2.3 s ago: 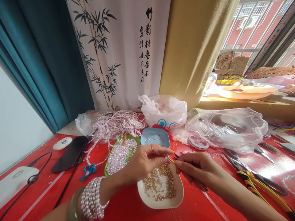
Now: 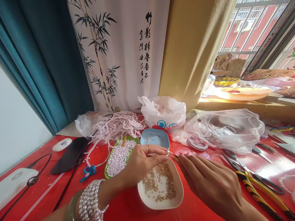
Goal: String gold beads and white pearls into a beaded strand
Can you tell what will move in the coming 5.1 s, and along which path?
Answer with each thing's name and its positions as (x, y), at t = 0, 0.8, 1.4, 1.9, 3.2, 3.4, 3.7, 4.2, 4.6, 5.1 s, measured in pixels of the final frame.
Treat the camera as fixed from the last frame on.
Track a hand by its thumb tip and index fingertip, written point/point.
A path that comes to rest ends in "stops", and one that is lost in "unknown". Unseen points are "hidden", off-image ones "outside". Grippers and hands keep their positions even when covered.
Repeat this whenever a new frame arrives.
gold bead and white pearl strand: (156, 175) (152, 178) (159, 175) (160, 177) (167, 158) (167, 153) (166, 145) (168, 141) (169, 141) (170, 144)
small black-handled pliers: (182, 161) (188, 170) (191, 175) stops
left hand: (169, 157)/(169, 155) (167, 156)/(166, 154) (169, 160)/(171, 158) (172, 164)/(174, 161) (168, 158)/(169, 155) (166, 155)/(168, 151) (158, 147)/(161, 147) (153, 142)/(157, 144) (154, 150)/(157, 145) (154, 151)/(153, 151)
right hand: (182, 164)/(180, 161) (187, 160)/(192, 167) (180, 161)/(171, 152) (178, 163)/(170, 161) (174, 162)/(169, 168) (180, 151)/(176, 156) (190, 140)/(187, 143) (192, 137)/(190, 140) (193, 137)/(192, 140) (196, 136)/(194, 139)

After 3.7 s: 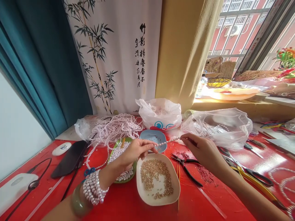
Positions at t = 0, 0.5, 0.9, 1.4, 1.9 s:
left hand: (155, 146)/(158, 146) (150, 141)/(155, 143) (151, 149)/(155, 145) (152, 151)/(151, 150) (148, 144)/(148, 146)
right hand: (184, 138)/(182, 142) (186, 136)/(185, 138) (188, 135)/(187, 138) (190, 134)/(189, 138) (190, 134)/(191, 141)

